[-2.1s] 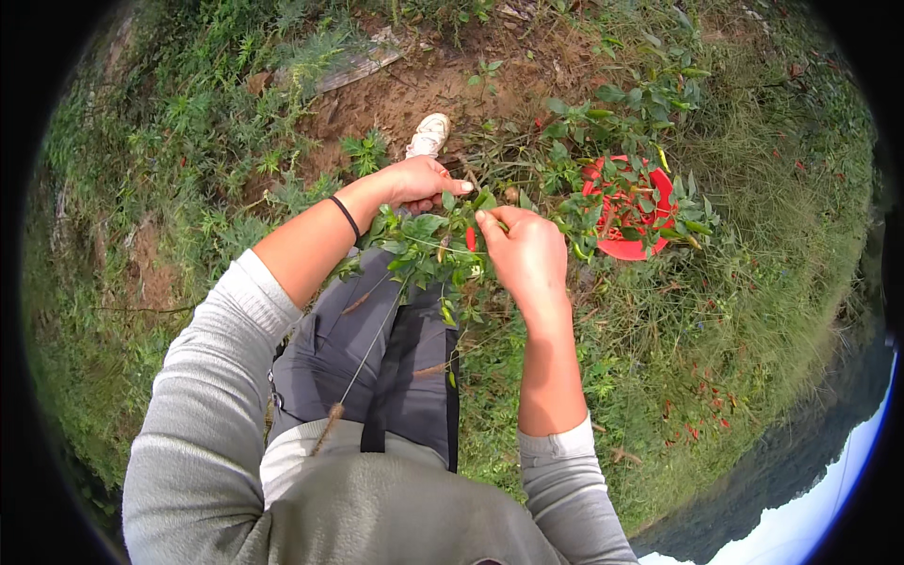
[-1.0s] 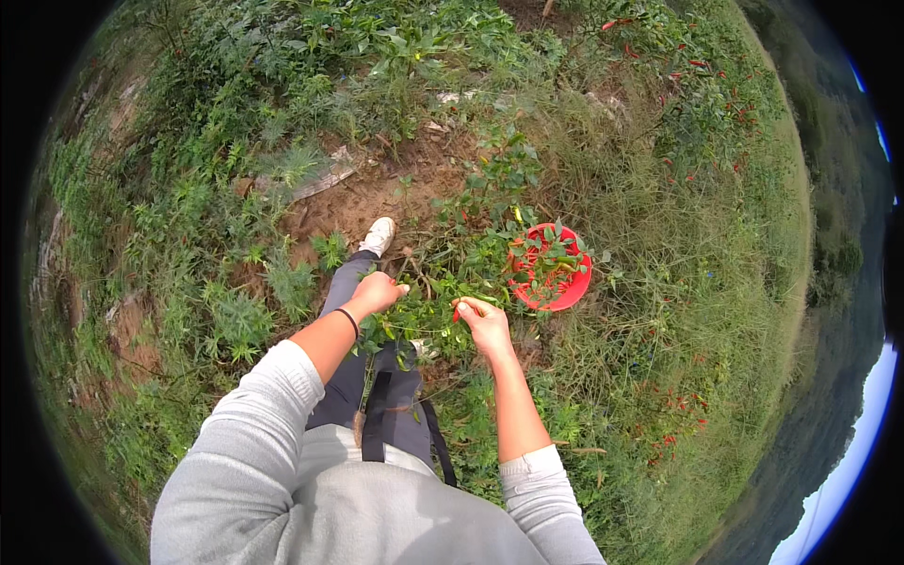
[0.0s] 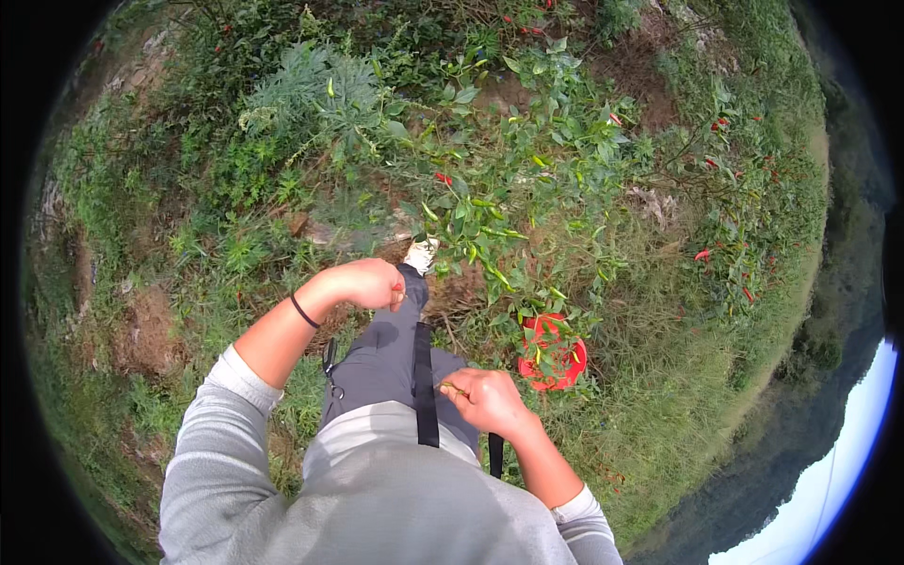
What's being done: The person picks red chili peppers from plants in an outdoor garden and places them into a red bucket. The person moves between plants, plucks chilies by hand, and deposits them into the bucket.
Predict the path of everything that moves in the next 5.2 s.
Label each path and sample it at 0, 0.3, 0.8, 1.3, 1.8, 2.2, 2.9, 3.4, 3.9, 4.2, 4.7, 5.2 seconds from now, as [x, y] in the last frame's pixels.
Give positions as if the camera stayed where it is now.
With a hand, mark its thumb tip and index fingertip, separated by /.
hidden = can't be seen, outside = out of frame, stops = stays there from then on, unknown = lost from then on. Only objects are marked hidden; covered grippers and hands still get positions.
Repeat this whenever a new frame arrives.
bunch of red chili peppers: hidden hidden hidden [440, 184] [489, 202] [615, 143] hidden hidden [690, 209] [680, 228] [683, 226] [691, 201]
left hand: [402, 294]/[397, 295] [439, 198]/[451, 187] [432, 193]/[448, 185] [444, 192]/[443, 179] [485, 214]/[485, 215] [627, 123]/[627, 130] [555, 97]/[565, 107] [572, 125]/[572, 126] [692, 228]/[690, 224] [690, 236]/[681, 242] [693, 231]/[688, 232] [688, 221]/[689, 219]
right hand: [449, 387]/[450, 382] [476, 359]/[474, 344] [512, 368]/[512, 355] [557, 359]/[557, 348] [644, 345]/[644, 335] [665, 331]/[664, 323] [709, 267]/[705, 265] [713, 264]/[709, 262] [711, 274]/[698, 273] [684, 289]/[674, 286] [673, 232]/[665, 233] [688, 228]/[686, 223]

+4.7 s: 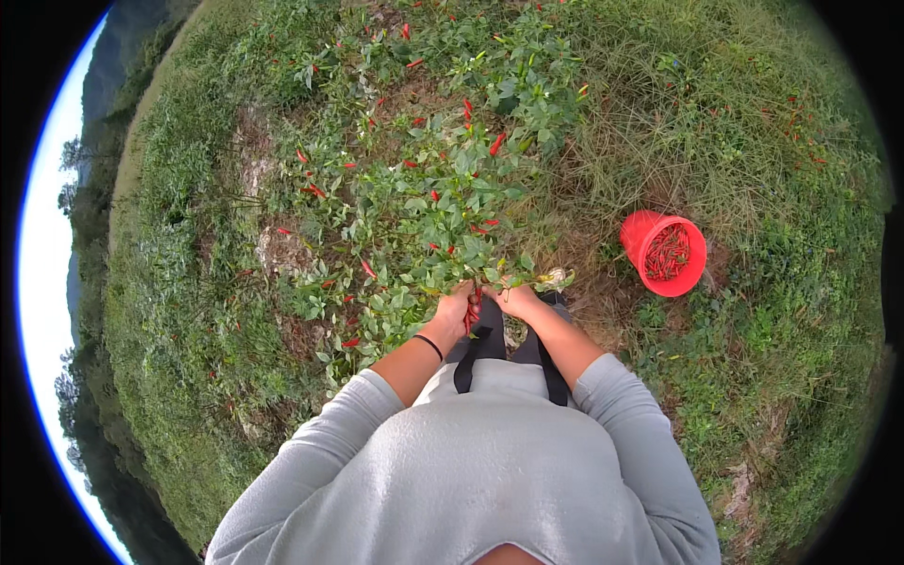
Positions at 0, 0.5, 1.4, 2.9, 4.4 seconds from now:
bunch of red chili peppers: [472, 311] [441, 318] hidden hidden [420, 309]
small handful of red chili peppers: hidden hidden hidden [477, 321] [448, 310]
left hand: [468, 282]/[473, 288] [462, 294]/[460, 301] [454, 336]/[453, 337] [462, 324]/[464, 326] [450, 294]/[453, 291]
right hand: [484, 291]/[489, 286] [470, 307]/[466, 310] [448, 300]/[441, 293] [472, 314]/[471, 305] [455, 275]/[455, 267]

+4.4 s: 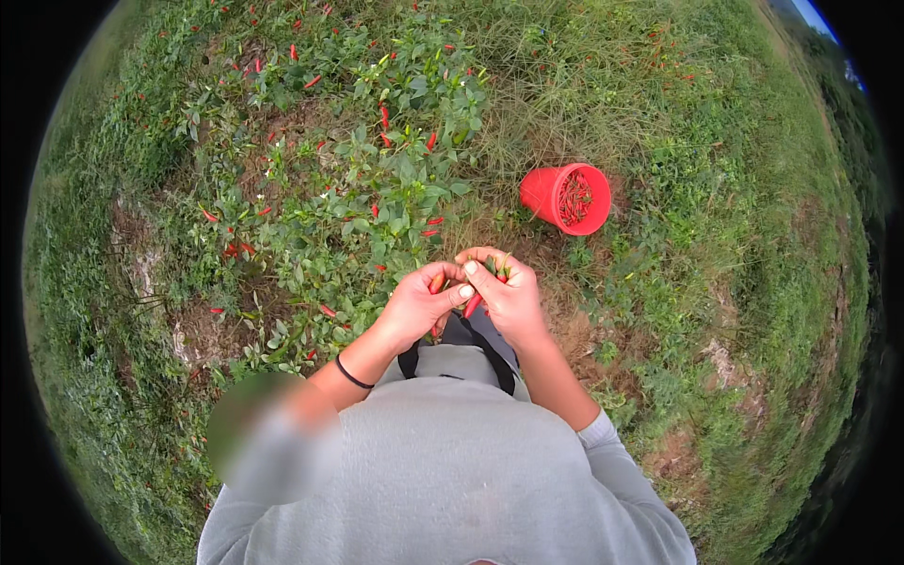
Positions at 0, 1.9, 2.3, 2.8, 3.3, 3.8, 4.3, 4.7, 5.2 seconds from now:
bunch of red chili peppers: [439, 314] [568, 227] [561, 226] [516, 231] [512, 240] [551, 258] [554, 261] stops
small handful of red chili peppers: [475, 301] [569, 254] hidden hidden hidden hidden hidden hidden hidden
left hand: [469, 285]/[465, 282] [559, 216]/[563, 223] [553, 217]/[557, 223] [511, 223]/[511, 230] [508, 234]/[508, 238] [557, 261]/[556, 265] [560, 265]/[558, 265] stops
right hand: [470, 263]/[463, 257] [558, 238]/[558, 244] [556, 256]/[560, 261] [516, 240]/[515, 241] [515, 230]/[520, 230] [555, 271]/[555, 276] [566, 232]/[567, 235] [584, 204]/[586, 206] [593, 211]/[599, 212]

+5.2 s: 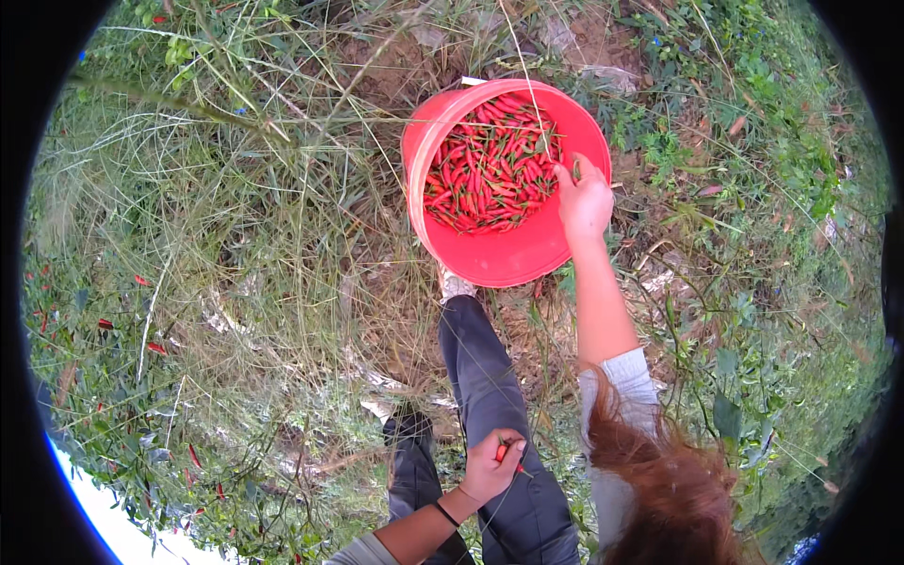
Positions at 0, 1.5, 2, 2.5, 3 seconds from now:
bunch of red chili peppers: [504, 455] [496, 326] hidden hidden hidden
left hand: [522, 444]/[518, 442] [501, 271]/[504, 284] [425, 507]/[418, 466] outside outside
right hand: [570, 168]/[589, 155] [548, 404]/[562, 382] [471, 550]/[480, 509] unknown

